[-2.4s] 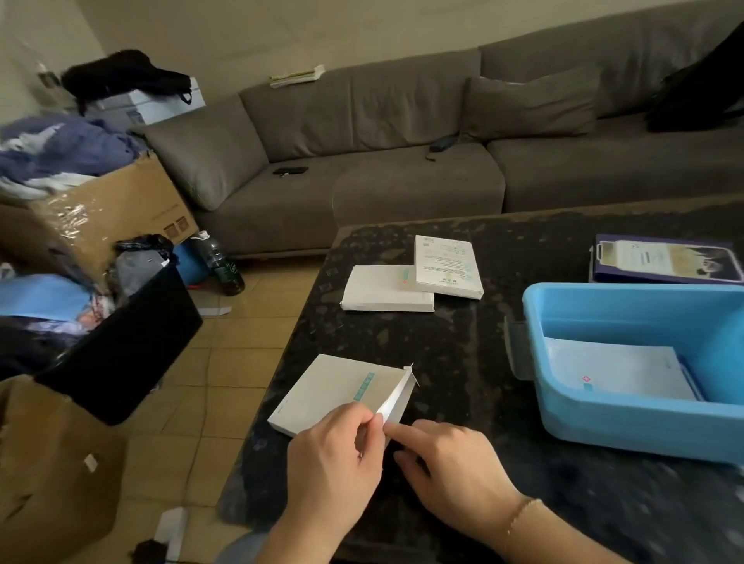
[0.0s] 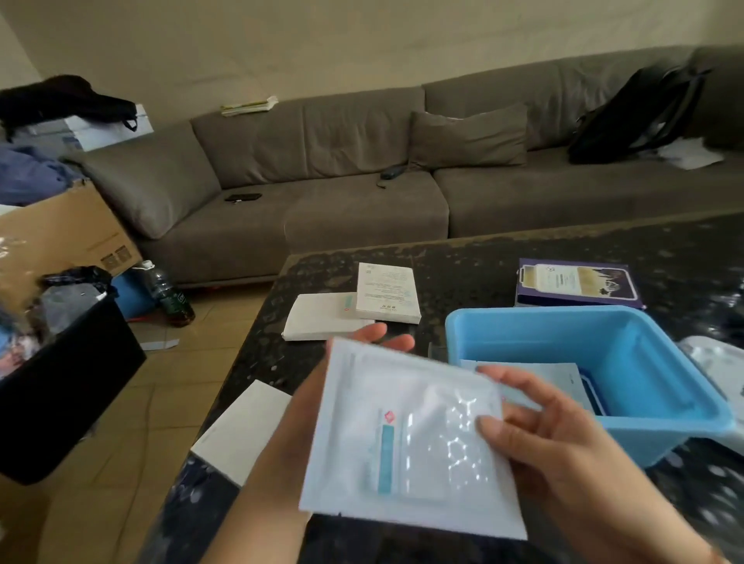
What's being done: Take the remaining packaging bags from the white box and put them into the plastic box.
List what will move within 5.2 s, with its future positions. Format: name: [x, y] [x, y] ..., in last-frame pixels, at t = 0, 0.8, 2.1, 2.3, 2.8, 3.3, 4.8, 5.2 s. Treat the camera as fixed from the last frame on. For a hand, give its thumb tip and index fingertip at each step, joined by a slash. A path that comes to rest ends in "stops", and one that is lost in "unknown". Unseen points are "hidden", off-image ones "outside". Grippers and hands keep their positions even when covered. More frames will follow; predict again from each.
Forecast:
white flat carton with teal label: [246, 430] [246, 430] [266, 434] [267, 437] [253, 427] [256, 430] [284, 425] [284, 425]
white sachet with teal label: [413, 440] [516, 391] [542, 386] [546, 385] [546, 385] [546, 385] [546, 385] hidden
white sachet with teal label: hidden hidden hidden hidden hidden [321, 460] [488, 391] [513, 366]
left hand: [349, 321]/[397, 335] [489, 335]/[497, 338] [371, 468]/[344, 430] [340, 466]/[319, 431] [297, 449]/[279, 454] [304, 455]/[287, 459] [484, 384]/[475, 364] [498, 350]/[469, 323]
right hand: [468, 459]/[467, 384] [569, 373]/[560, 343] [400, 372]/[398, 345] [343, 441]/[349, 417] [296, 487]/[272, 450] [321, 506]/[305, 481] [489, 456]/[495, 427] [543, 391]/[553, 349]

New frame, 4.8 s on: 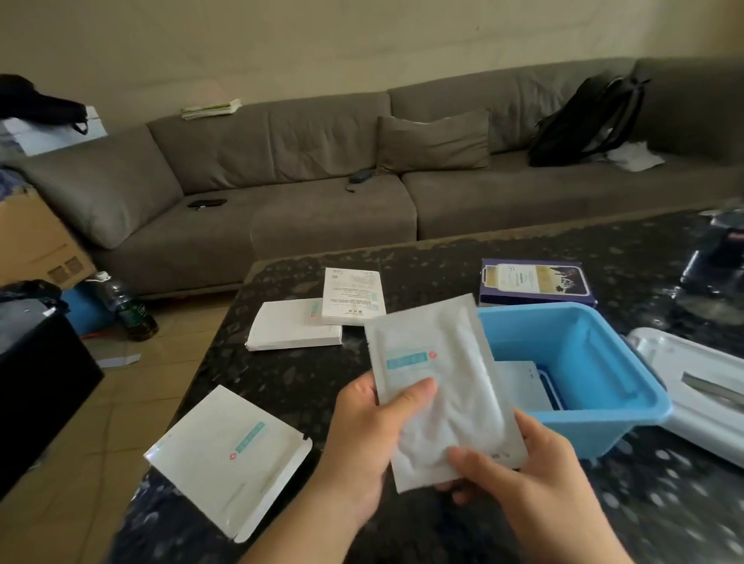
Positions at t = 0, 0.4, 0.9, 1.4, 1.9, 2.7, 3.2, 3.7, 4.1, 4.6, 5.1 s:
white flat carton with teal label: [229, 461] [229, 461] [229, 461] [229, 461] [229, 461] [192, 447] [200, 449] [212, 436] [232, 430] [229, 425] [229, 425]
white sachet with teal label: [444, 393] [466, 368] [504, 377] [499, 389] [496, 380] stops
white sachet with teal label: hidden hidden hidden hidden hidden hidden hidden [298, 498] [379, 527] [463, 433] [511, 332]
left hand: [438, 387]/[432, 366] [452, 352]/[426, 326] [470, 355]/[478, 337] [475, 395]/[483, 366] [473, 357]/[471, 334] [239, 478]/[228, 479] [225, 468]/[224, 472] [236, 465]/[231, 468] [285, 469]/[281, 444] [438, 390]/[458, 382] [445, 279]/[439, 267]
right hand: [446, 458]/[452, 429] [495, 390]/[506, 348] [515, 377]/[508, 350] [525, 395]/[528, 358] [547, 347]/[541, 341] [262, 507]/[245, 454] [252, 502]/[236, 471] [341, 532]/[330, 500] [434, 548]/[415, 501] [577, 437]/[544, 369] [549, 339]/[539, 314]

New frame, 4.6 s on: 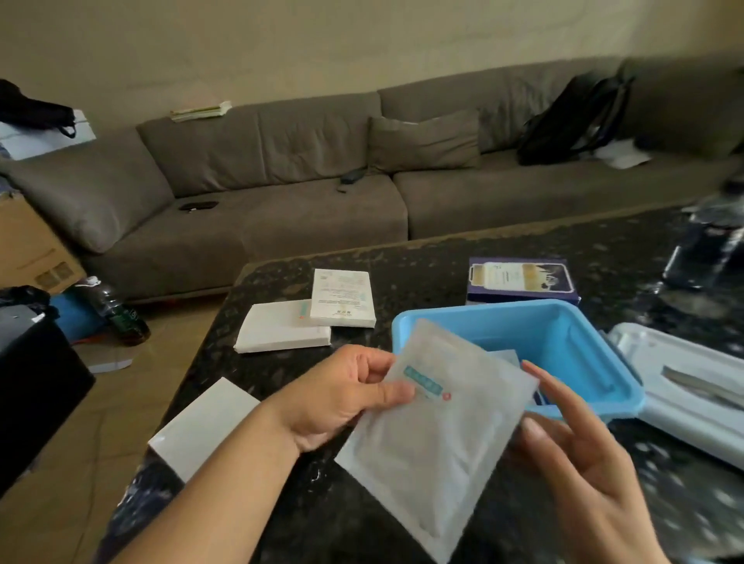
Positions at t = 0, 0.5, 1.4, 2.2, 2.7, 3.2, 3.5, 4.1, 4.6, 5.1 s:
white flat carton with teal label: [207, 426] [207, 426] [207, 426] [207, 426] [219, 445] [215, 462] [201, 470] [205, 471] [198, 478] [198, 480]
white sachet with teal label: [436, 430] [490, 329] [474, 382] [456, 383] stops
left hand: [416, 388]/[437, 381] [422, 280]/[418, 268] [405, 338]/[423, 343] [310, 435]/[304, 406] [232, 513]/[248, 482] [153, 429]/[170, 400] [150, 439]/[172, 416] [169, 443]/[178, 429] [170, 443]/[176, 429] [184, 449]/[179, 433]
right hand: [542, 431]/[517, 366] [525, 337]/[516, 312] [488, 369]/[491, 348] [403, 367]/[402, 340] [300, 444]/[292, 401] [280, 405]/[271, 390] [258, 412]/[252, 399] [256, 413]/[251, 413] [198, 435]/[203, 426] [206, 428]/[206, 423]

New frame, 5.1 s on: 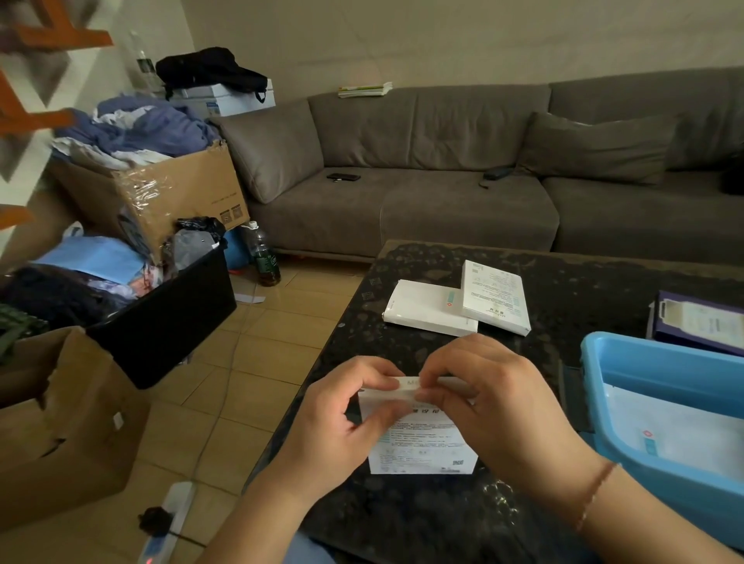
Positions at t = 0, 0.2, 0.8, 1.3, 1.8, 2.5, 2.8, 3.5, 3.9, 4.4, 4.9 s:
white flat carton with teal label: [418, 433] [418, 433] [416, 437] [417, 441] [419, 435] [426, 431] [427, 432] [597, 292] outside outside outside
left hand: [407, 399]/[397, 382] [406, 393]/[397, 384] [409, 393]/[414, 372] [412, 394]/[420, 371] [411, 391]/[418, 371] [432, 397]/[426, 381] [442, 405]/[430, 383] [584, 273]/[569, 236] [704, 300]/outside [572, 315]/[579, 307] [538, 327]/[525, 296]
right hand: [418, 386]/[425, 382] [424, 387]/[427, 388] [422, 381]/[432, 388] [424, 377]/[429, 380] [428, 387]/[432, 393] [461, 396]/[455, 379] [460, 390]/[454, 379] outside outside outside outside

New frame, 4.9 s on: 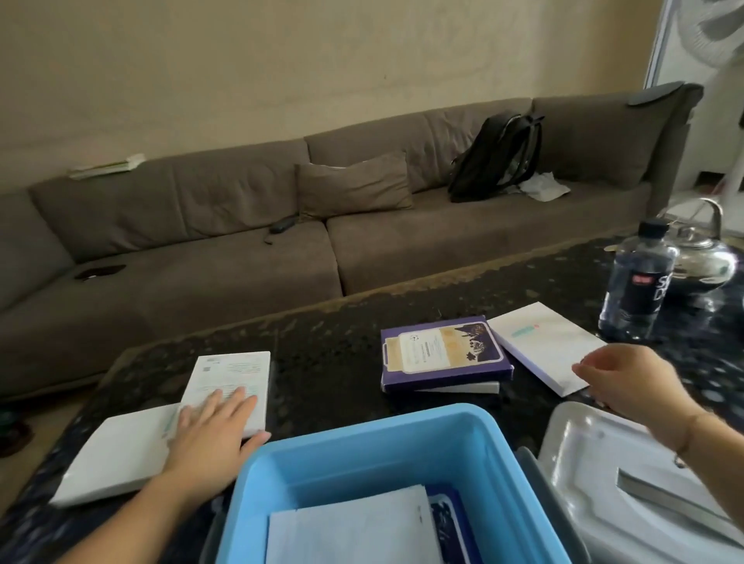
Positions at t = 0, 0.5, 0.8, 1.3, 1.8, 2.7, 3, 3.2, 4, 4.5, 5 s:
white flat carton with teal label: [549, 345] [510, 329] stops
white flat carton with printed text: [228, 393] [228, 393] [235, 408] [143, 400] outside outside outside outside outside outside outside
left hand: [268, 422]/[256, 384] [227, 424]/[223, 417] [207, 445]/[179, 401] [93, 415]/[48, 389] outside unknown
right hand: [574, 371]/[577, 380] [265, 373]/[289, 369] [230, 394]/[251, 356] [157, 417]/[198, 346] outside/[19, 433] unknown

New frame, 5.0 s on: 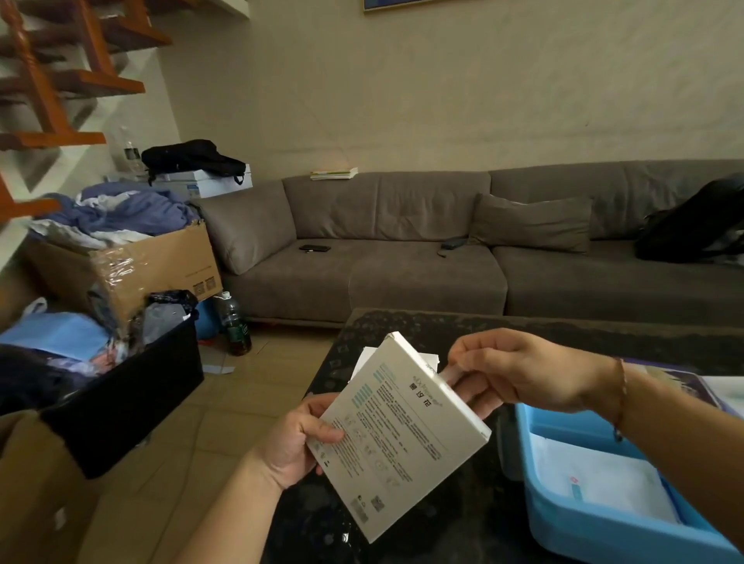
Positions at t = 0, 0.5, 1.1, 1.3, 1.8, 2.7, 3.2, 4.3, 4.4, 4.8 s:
white flat carton with printed text: [398, 436] [393, 458] [392, 476] [391, 478] [382, 496] [372, 486] [358, 486] [354, 466] [357, 466] [360, 465]
left hand: [353, 434]/[368, 415] [351, 445]/[365, 427] [353, 461]/[368, 446] [352, 465]/[367, 450] [341, 476]/[359, 463] [334, 498]/[349, 471] [343, 455]/[348, 432] [368, 487]/[358, 480] [377, 491]/[366, 486] [380, 491]/[377, 498]
right hand: [454, 361]/[448, 383] [491, 341]/[473, 348] [437, 447]/[442, 380] [438, 444]/[442, 380] [438, 491]/[443, 375] [421, 491]/[433, 385] [392, 474]/[394, 400] [386, 467]/[387, 457] [392, 475]/[390, 459] [400, 477]/[408, 477]

